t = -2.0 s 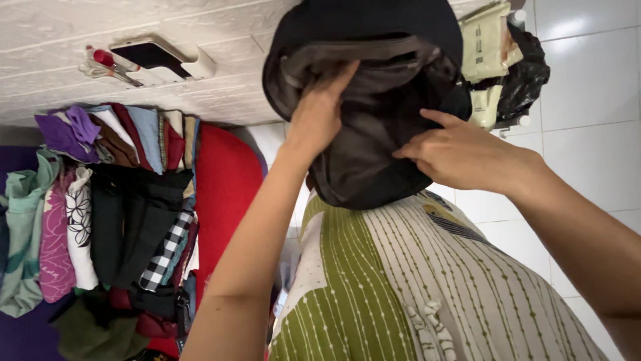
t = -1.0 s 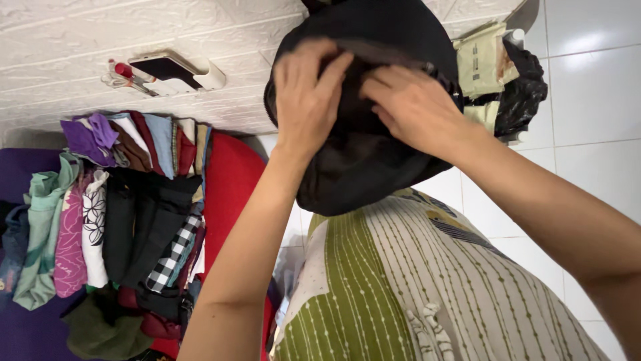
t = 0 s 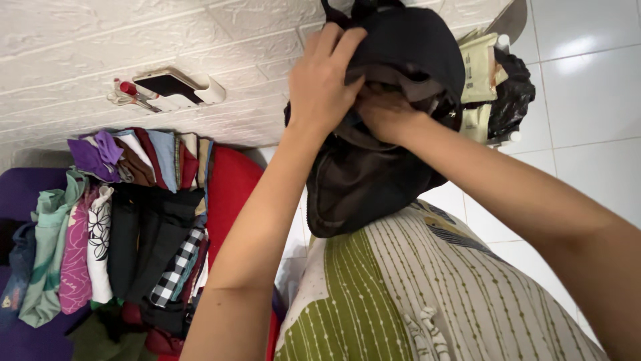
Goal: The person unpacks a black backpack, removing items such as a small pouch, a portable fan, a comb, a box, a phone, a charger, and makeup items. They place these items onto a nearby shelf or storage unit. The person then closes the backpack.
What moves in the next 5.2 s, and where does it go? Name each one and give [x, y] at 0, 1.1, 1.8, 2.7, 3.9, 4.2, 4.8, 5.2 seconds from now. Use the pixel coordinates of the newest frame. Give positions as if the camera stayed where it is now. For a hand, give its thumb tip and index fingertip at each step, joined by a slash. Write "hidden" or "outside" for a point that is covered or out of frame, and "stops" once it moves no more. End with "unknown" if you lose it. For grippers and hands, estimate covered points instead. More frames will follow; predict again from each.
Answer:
pearl hair claw clip: hidden [337, 102] [212, 97] hidden [208, 84] stops
blue and yellow comb: [367, 113] [367, 113] [367, 113] [367, 113] [367, 113] [354, 117] [351, 114] [484, 55]
left hand: [360, 78]/[360, 32] [341, 128]/[325, 97] [249, 152]/[244, 140] [258, 164]/[258, 156] [346, 58]/[333, 36] [349, 55]/[344, 30] [346, 71]/[338, 46] [337, 88]/[322, 59]
right hand: [368, 111]/[348, 91] [356, 119]/[351, 83] [218, 88]/[217, 84] [210, 94]/[208, 90] [407, 152]/[384, 146] [368, 119]/[350, 104] [353, 125]/[352, 114] [477, 61]/[481, 33]

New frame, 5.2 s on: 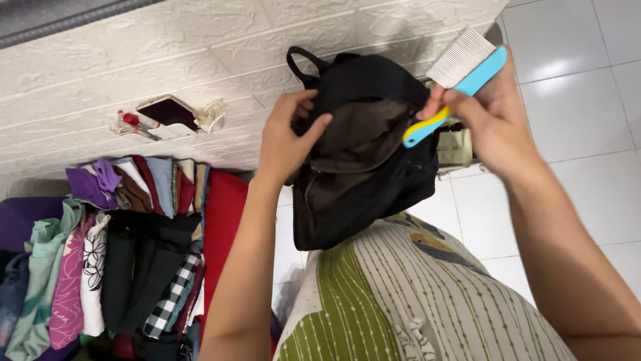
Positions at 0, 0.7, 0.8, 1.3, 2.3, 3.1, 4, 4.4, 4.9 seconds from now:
blue and yellow comb: [458, 88] [198, 139] [142, 125] [98, 127] [94, 122] [100, 127] [117, 125] stops
left hand: [330, 117]/[315, 92] [235, 167]/[228, 159] [208, 181]/[189, 171] [198, 200]/[188, 190] [146, 139]/[142, 132] [193, 144]/[154, 131] [296, 105]/[290, 97] [312, 88]/[306, 83] [329, 66]/[322, 57]
right hand: [454, 93]/[455, 69] [194, 129]/[193, 118] [135, 110]/[135, 98] [86, 111]/[81, 104] [106, 119]/[102, 111] [126, 136]/[91, 112] [407, 214]/[401, 209] [392, 166]/[381, 150] [365, 117]/[373, 107]

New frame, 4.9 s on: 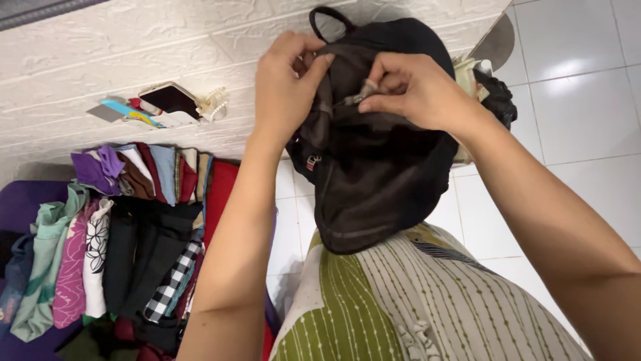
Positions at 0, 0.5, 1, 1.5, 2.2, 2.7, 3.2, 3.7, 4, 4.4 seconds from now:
left hand: [331, 55]/[324, 46] [335, 117]/[322, 100] [326, 118]/[317, 111] [319, 119]/[310, 115] [327, 86]/[316, 89] [341, 116]/[330, 117] [333, 101]/[323, 103] [324, 98]/[315, 105] [321, 101]/[316, 110] [315, 104]/[317, 111]
right hand: [366, 108]/[375, 98] [369, 113]/[355, 95] [326, 101]/[333, 92] [359, 120]/[362, 93] [352, 159]/[351, 143] [364, 149]/[366, 151] [341, 137]/[345, 134] [309, 148]/[310, 130] [316, 153]/[308, 133] [310, 148]/[314, 142]

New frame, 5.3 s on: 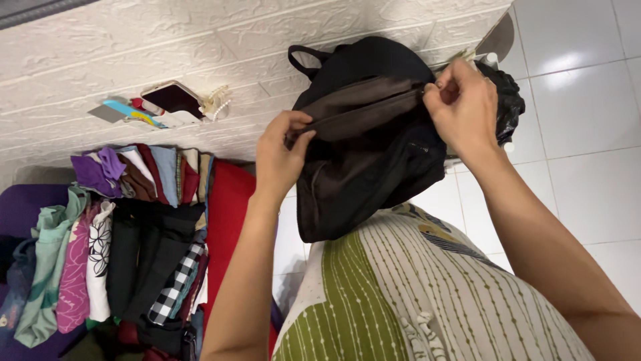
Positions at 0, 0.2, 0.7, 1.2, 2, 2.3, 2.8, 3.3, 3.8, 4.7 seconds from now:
black backpack: [369, 136] [366, 134] [365, 141] [368, 133] [382, 129] [394, 110] [397, 113] [401, 114] [391, 120] [406, 123]
left hand: [310, 132]/[305, 117] [273, 130]/[267, 113] [302, 186]/[289, 164] [295, 136]/[302, 130] [308, 148]/[289, 139] [300, 147]/[285, 143] [300, 140]/[286, 136] [322, 153]/[309, 146] [321, 162]/[310, 164] [384, 146]/[349, 89]
right hand: [430, 87]/[444, 88] [432, 88]/[445, 91] [443, 119]/[429, 99] [441, 81]/[440, 72] [372, 138]/[369, 101] [345, 187]/[315, 171] [304, 148]/[294, 134] [305, 145]/[302, 139] [353, 45]/[360, 44] [438, 65]/[438, 65]

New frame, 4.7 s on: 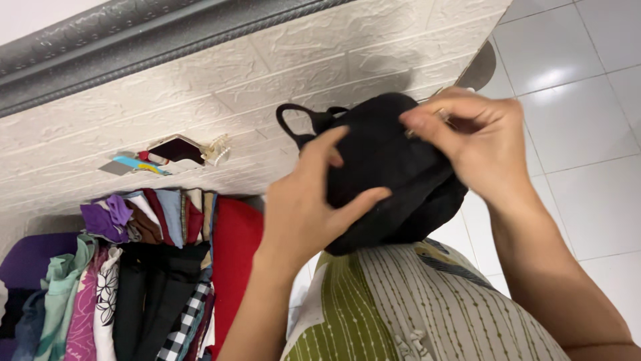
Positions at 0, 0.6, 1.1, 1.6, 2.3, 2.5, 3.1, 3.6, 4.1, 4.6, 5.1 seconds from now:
black backpack: [389, 172] [368, 166] [363, 164] [308, 157] [391, 128] [393, 130] [391, 139] [387, 139] [395, 142] [396, 146] [400, 147]
left hand: [370, 196]/[334, 147] [319, 140]/[318, 125] [287, 35]/[308, 19] [309, 39]/[241, 6] [350, 103]/[302, 55] [412, 146]/[341, 81] [297, 108]/[314, 104] [309, 107]/[328, 98] [407, 90]/[408, 46] [426, 86]/[413, 61] [436, 91]/[430, 53]
right hand: [413, 119]/[413, 119] [422, 129]/[419, 126] [381, 151]/[397, 120] [413, 214]/[424, 109] [408, 102]/[433, 79] [397, 91]/[423, 57] [469, 68]/[453, 46] [441, 76]/[445, 44] [425, 118]/[433, 108] [421, 134]/[416, 129] [385, 156]/[391, 125]

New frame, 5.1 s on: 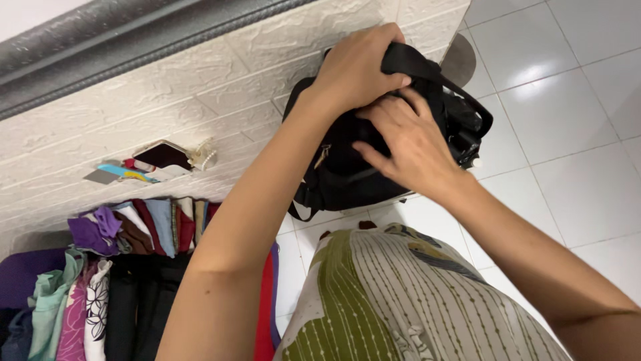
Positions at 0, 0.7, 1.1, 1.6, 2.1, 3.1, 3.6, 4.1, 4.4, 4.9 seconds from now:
black backpack: [376, 138] [384, 131] [392, 134] [394, 138] [392, 147] [386, 138] [386, 125] [392, 127] [387, 127] [386, 143]
pink and beige makeup tubes: hidden hidden hidden hidden hidden hidden [385, 132] [391, 134] [396, 117] [394, 98]
left hand: [406, 82]/[398, 47] [356, 112]/[359, 82] [377, 125]/[389, 92] [381, 122]/[392, 91] [378, 120]/[386, 90] [368, 106]/[366, 74] [369, 113]/[359, 66] [351, 121]/[340, 68] [353, 117]/[338, 76] [402, 139]/[393, 116]
right hand: [361, 147]/[364, 117] [428, 193]/[405, 189] [402, 168]/[389, 175] [392, 164]/[384, 170] [386, 161]/[382, 164] [372, 163]/[370, 165] [396, 131]/[379, 131] [410, 133]/[387, 135] [391, 133]/[384, 113] [373, 92]/[377, 82]

